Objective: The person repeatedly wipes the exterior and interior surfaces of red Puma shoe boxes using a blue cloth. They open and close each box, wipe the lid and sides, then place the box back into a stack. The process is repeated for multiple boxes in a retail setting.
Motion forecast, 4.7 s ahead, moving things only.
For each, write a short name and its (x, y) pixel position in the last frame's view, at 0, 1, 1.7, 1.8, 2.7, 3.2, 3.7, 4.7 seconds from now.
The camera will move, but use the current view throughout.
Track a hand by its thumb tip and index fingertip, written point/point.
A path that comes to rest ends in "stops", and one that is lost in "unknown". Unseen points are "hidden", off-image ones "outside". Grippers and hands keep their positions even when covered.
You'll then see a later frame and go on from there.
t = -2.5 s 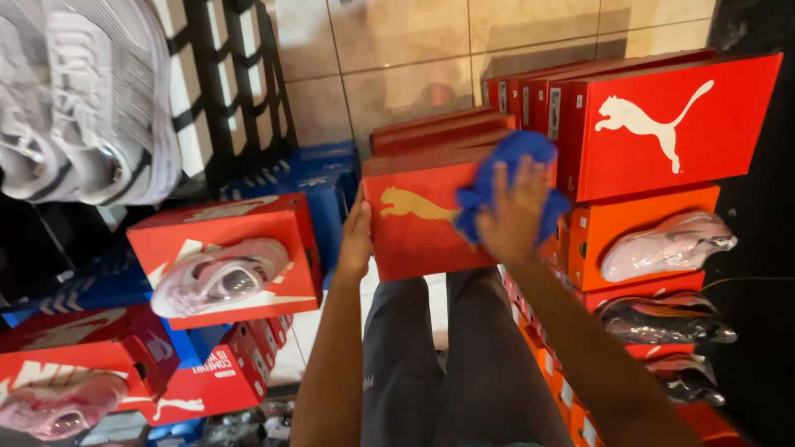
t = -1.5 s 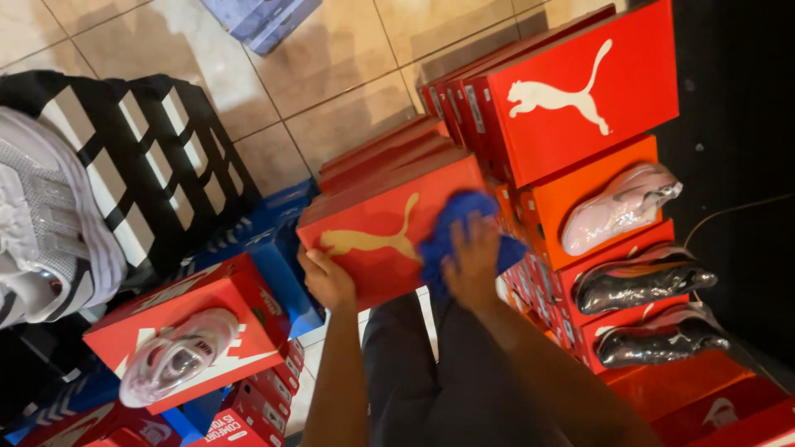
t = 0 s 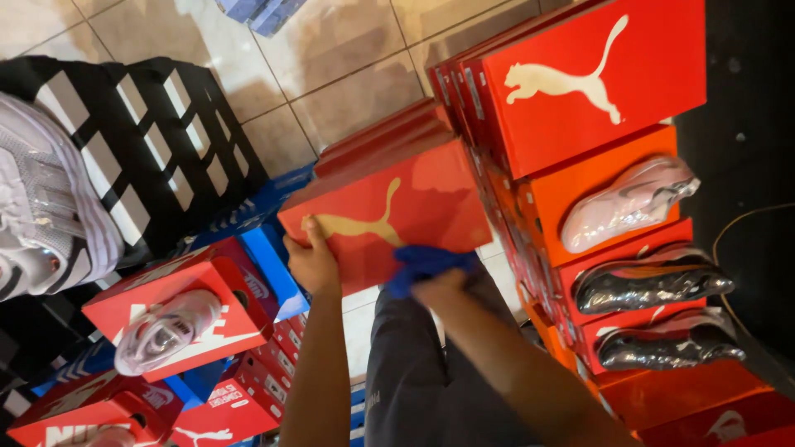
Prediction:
blue cloth: (426, 266) (366, 289) (357, 293) (356, 323) (314, 260) (305, 256) (302, 248) (348, 43)
red Puma shoe box with gold logo: (388, 220) (385, 212) (383, 218) (383, 221) (373, 208) (375, 205) (377, 205) (351, 146)
left hand: (310, 218)/(301, 231) (309, 222)/(295, 231) (306, 225)/(295, 232) (306, 227)/(298, 231) (322, 261)/(302, 257) (296, 250)/(311, 251) (293, 243)/(305, 244) (390, 51)/(379, 27)
right hand: (494, 230)/(480, 231) (427, 250)/(397, 245) (377, 269)/(365, 272) (357, 288)/(351, 295) (411, 206)/(440, 133) (403, 201)/(436, 134) (416, 199)/(443, 130) (442, 107)/(419, 75)

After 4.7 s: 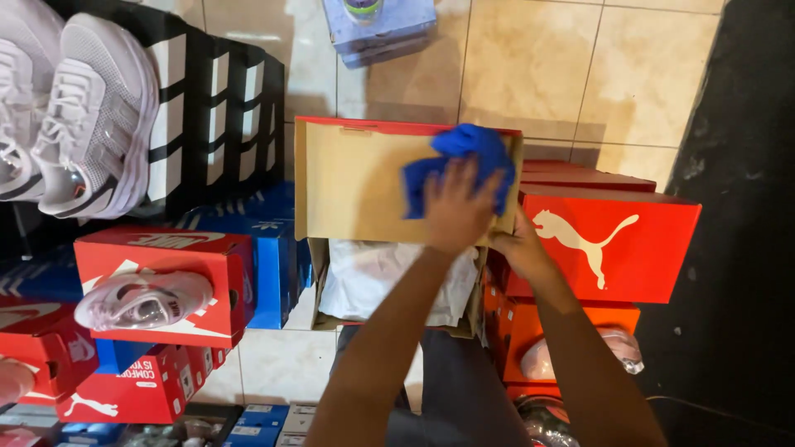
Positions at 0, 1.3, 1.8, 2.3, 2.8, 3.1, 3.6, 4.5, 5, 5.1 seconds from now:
blue cloth: (460, 168) (325, 178) (403, 193) (447, 178) (352, 339) (300, 435) (320, 353) (531, 142) (495, 149) (485, 157)
red Puma shoe box with gold logo: (404, 230) (398, 236) (400, 227) (393, 222) (400, 268) (396, 310) (381, 303) (642, 97) (558, 118) (544, 128)
left hand: (489, 194)/(491, 173) (359, 200)/(358, 176) (418, 216)/(422, 213) (476, 216)/(482, 190) (358, 366)/(361, 350) (311, 413)/(310, 405) (315, 319)/(307, 314) (538, 105)/(532, 114) (495, 123)/(493, 129) (490, 128)/(490, 134)
right hand: (495, 244)/(492, 211) (480, 239)/(482, 195) (488, 243)/(494, 199) (475, 241)/(483, 194) (539, 262)/(505, 247) (470, 309)/(489, 273) (441, 318)/(459, 292) (732, 123)/(739, 94) (613, 119)/(619, 107) (606, 127)/(613, 113)

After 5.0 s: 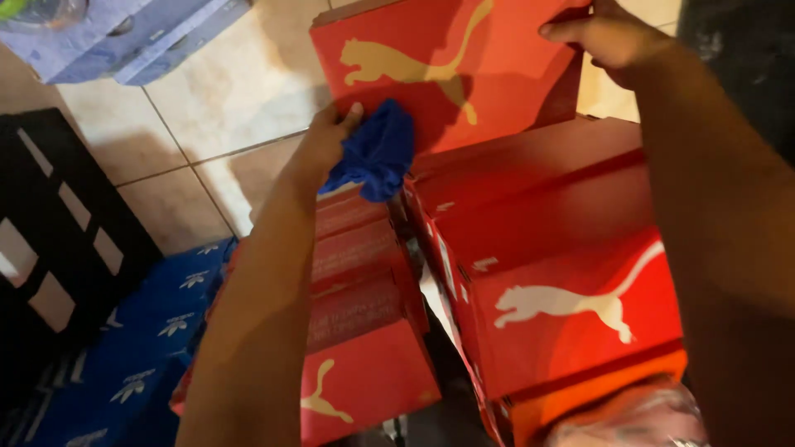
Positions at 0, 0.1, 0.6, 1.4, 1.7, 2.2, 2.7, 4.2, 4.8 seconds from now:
blue cloth: (375, 151) (369, 164) (377, 156) (402, 165) (401, 165) (324, 175) (266, 298) (265, 346) (280, 338)
red Puma shoe box with gold logo: (453, 68) (439, 87) (445, 96) (448, 93) (458, 85) (459, 101) (439, 104) stops
red Puma shoe box with gold logo: (338, 379) (338, 379) (338, 379) (338, 379) (338, 379) (338, 379) (338, 379) (360, 332) (351, 331)
left hand: (355, 114)/(362, 118) (356, 119)/(364, 120) (365, 119)/(371, 119) (391, 126)/(381, 129) (390, 127)/(390, 127) (311, 140)/(322, 136) (236, 304)/(246, 267) (243, 367)/(223, 349) (239, 365)/(227, 347)
right hand: (548, 40)/(553, 5) (540, 55)/(547, 14) (536, 64)/(526, 60) (495, 102)/(501, 59) (495, 93)/(489, 65) (457, 108)/(443, 65) (262, 348)/(264, 243) (228, 374)/(254, 325) (246, 364)/(257, 326)

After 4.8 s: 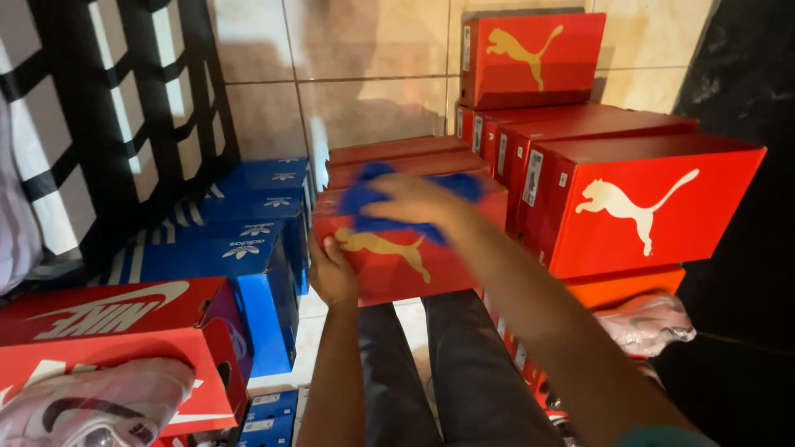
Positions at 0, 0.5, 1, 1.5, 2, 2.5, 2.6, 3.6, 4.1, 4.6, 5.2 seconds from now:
blue cloth: (397, 201) (397, 220) (415, 230) (425, 223) (487, 243) (494, 275) (493, 254) (378, 301) (405, 299) (405, 379) (334, 275)
left hand: (329, 236)/(314, 224) (329, 235)/(320, 224) (318, 233)/(317, 220) (318, 234)/(317, 221) (328, 239)/(327, 236) (337, 231)/(319, 234) (338, 229)/(321, 235) (343, 235)/(322, 237) (346, 234)/(325, 234) (348, 286)/(316, 263) (349, 275)/(325, 265)
right hand: (374, 211)/(372, 194) (367, 251)/(357, 212) (384, 256)/(379, 222) (389, 250)/(384, 214) (458, 261)/(495, 229) (500, 239)/(505, 234) (500, 224)/(502, 218) (411, 292)/(401, 279) (407, 293)/(391, 289) (401, 350)/(412, 324) (432, 261)/(479, 197)

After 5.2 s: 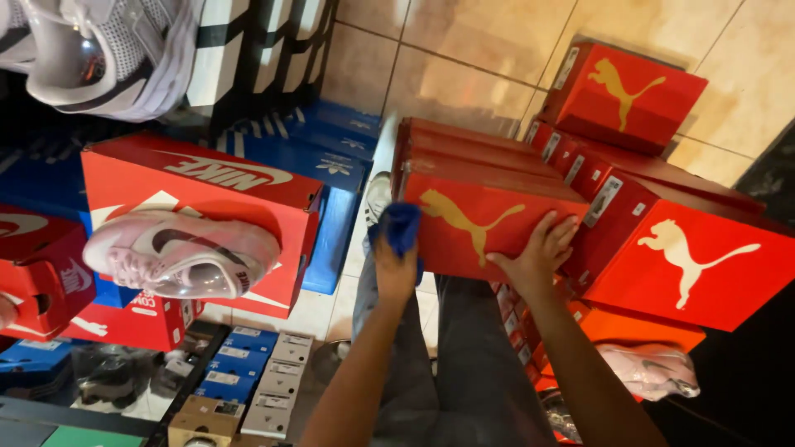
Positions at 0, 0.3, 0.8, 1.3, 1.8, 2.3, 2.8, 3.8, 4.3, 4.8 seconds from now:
blue cloth: (397, 233) (402, 194) (399, 221) (379, 271) (392, 182) (533, 114) (546, 124) (509, 101) (449, 69) (505, 97)
red Puma shoe box with gold logo: (487, 221) (489, 219) (490, 227) (484, 225) (491, 186) (503, 147) (491, 149) (497, 156) (504, 146) (488, 151)
left hand: (411, 239)/(392, 223) (404, 173)/(391, 177) (399, 188)/(385, 195) (364, 251)/(367, 260) (410, 215)/(385, 198) (545, 153)/(555, 132) (553, 161)/(565, 139) (544, 132)/(551, 102) (487, 105)/(490, 71) (521, 129)/(530, 118)
right hand: (488, 255)/(554, 213) (489, 254)/(552, 210) (486, 256)/(548, 212) (512, 255)/(543, 218) (637, 204)/(608, 183) (611, 137)/(600, 121) (594, 147)/(599, 129) (600, 146)/(604, 135) (602, 141)/(604, 126) (598, 152)/(601, 139)

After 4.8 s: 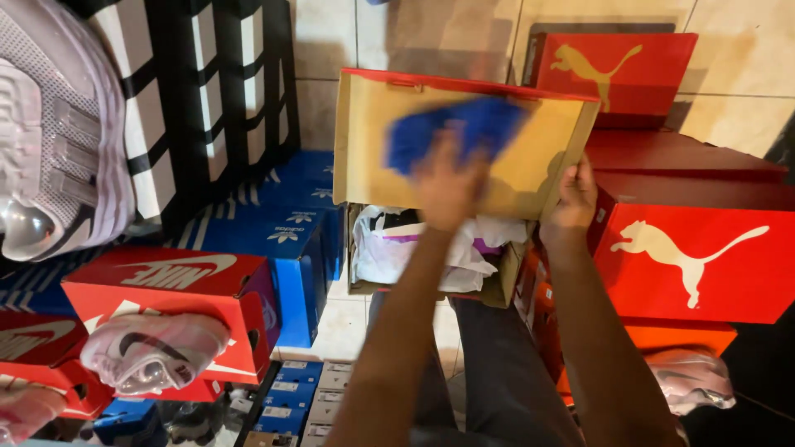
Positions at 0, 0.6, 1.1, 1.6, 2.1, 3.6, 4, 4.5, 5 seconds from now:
blue cloth: (453, 134) (401, 430) (383, 308) (373, 315) (559, 168) (586, 148) (510, 225) (513, 226) (516, 216)
red Puma shoe box with gold logo: (450, 192) (463, 262) (449, 264) (456, 253) (717, 86) (656, 99) (671, 119) stops
left hand: (479, 163)/(485, 150) (427, 411)/(416, 413) (378, 285)/(345, 262) (370, 285)/(356, 277) (560, 118)/(547, 122) (584, 118)/(557, 86) (481, 212)/(490, 196) (429, 221)/(406, 200) (433, 211)/(416, 194)
right hand: (573, 167)/(578, 147) (617, 289)/(581, 278) (515, 288)/(530, 256) (567, 276)/(583, 220) outside (738, 80)/(755, 75) (530, 247)/(544, 203) (498, 225)/(526, 204) (503, 215)/(514, 195)

